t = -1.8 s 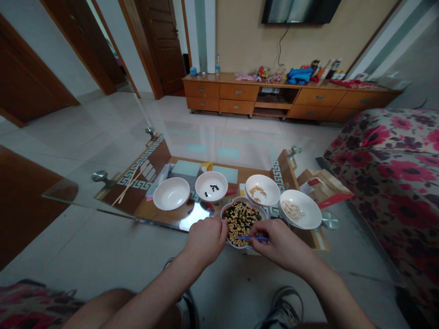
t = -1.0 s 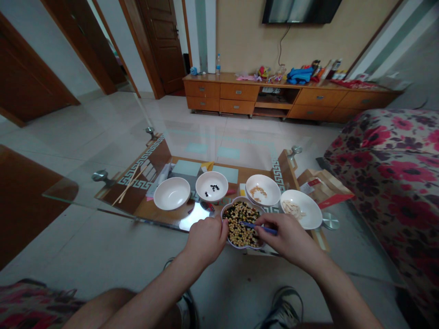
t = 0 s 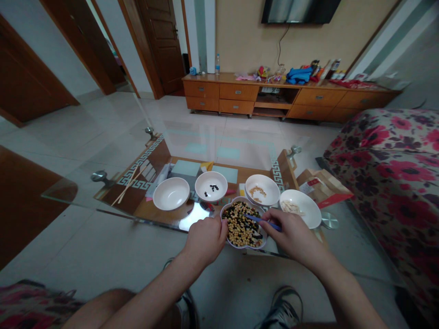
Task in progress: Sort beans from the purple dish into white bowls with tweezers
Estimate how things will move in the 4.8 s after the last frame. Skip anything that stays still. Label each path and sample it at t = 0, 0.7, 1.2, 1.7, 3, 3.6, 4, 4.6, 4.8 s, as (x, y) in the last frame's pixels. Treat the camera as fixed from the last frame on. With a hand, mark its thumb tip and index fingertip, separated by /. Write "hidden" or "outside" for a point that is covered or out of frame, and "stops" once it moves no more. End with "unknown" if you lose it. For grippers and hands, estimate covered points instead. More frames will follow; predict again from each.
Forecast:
purple tweezers: (263, 222) (257, 231) (256, 232) (256, 232) (282, 204) (260, 219) stops
right hand: (261, 221)/(261, 227) (258, 231)/(260, 235) (256, 232)/(259, 237) (256, 232)/(258, 239) (280, 202)/(281, 206) (260, 220)/(260, 223) stops

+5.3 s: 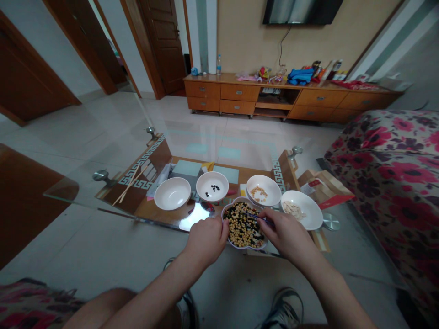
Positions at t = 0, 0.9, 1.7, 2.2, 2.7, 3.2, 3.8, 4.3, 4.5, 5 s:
purple tweezers: (259, 217) (283, 203) (263, 218) (253, 227) (252, 226) (252, 227) (281, 204) (283, 203) (271, 210) (253, 227)
right hand: (260, 219)/(258, 223) (280, 204)/(280, 204) (261, 219)/(259, 221) (253, 228)/(251, 230) (252, 228)/(249, 229) (253, 227)/(249, 230) (279, 204)/(280, 205) (280, 202)/(280, 203) (269, 209)/(267, 210) (254, 227)/(250, 229)

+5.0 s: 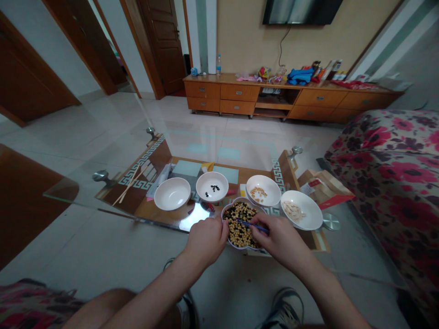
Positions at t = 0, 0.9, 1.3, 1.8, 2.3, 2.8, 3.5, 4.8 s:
purple tweezers: (253, 227) (248, 227) (258, 220) (283, 204) (277, 206) (264, 213) (260, 213) (280, 203)
right hand: (254, 227)/(250, 229) (250, 228)/(248, 234) (257, 218)/(254, 220) (280, 204)/(280, 205) (275, 205)/(274, 206) (264, 215)/(262, 216) (262, 215)/(261, 216) (278, 202)/(276, 207)

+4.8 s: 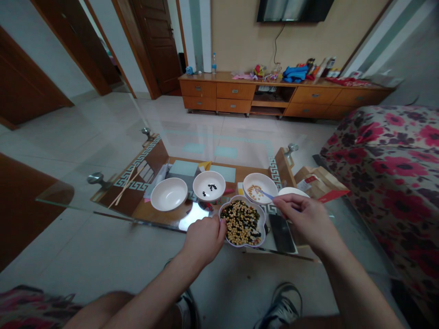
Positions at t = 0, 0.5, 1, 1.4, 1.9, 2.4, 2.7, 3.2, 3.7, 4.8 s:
purple tweezers: (276, 200) (310, 207) (309, 207) (304, 208) (285, 204) (260, 220) (256, 224) (252, 225) (251, 225) (276, 201)
right hand: (274, 200)/(272, 204) (312, 208)/(313, 214) (310, 209)/(310, 213) (305, 210)/(306, 213) (282, 203)/(282, 206) (258, 220)/(256, 223) (256, 224)/(254, 226) (253, 226)/(250, 229) (252, 227)/(250, 231) (276, 202)/(275, 201)

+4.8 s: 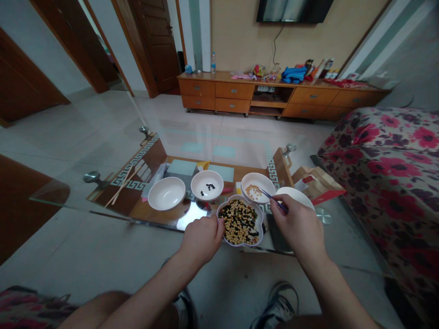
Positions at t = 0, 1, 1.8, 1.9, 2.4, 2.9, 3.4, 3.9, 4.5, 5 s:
purple tweezers: (274, 200) (257, 218) (267, 224) (267, 225) (266, 227) (267, 226) (266, 223) (281, 201) (308, 202) (311, 199)
right hand: (273, 202)/(273, 201) (255, 219)/(253, 221) (270, 224)/(266, 228) (271, 225)/(267, 230) (269, 227)/(264, 231) (268, 227)/(263, 230) (266, 223)/(261, 227) (283, 203)/(278, 202) (308, 200)/(309, 202) (310, 198)/(311, 198)

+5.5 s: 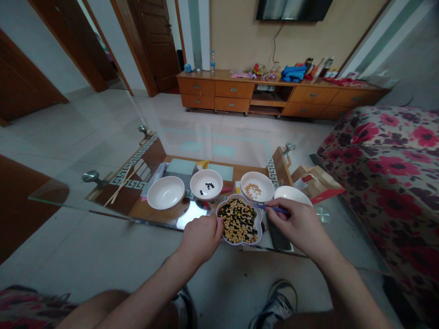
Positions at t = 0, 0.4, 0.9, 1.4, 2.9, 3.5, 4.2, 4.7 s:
purple tweezers: (272, 207) (265, 224) (265, 230) (264, 230) (308, 201) (295, 203) (270, 231) (268, 230)
right hand: (268, 208)/(264, 210) (265, 224)/(262, 228) (269, 232)/(264, 236) (265, 230)/(261, 234) (308, 202)/(308, 204) (291, 202)/(289, 204) (272, 236)/(266, 236) (267, 231)/(264, 236)

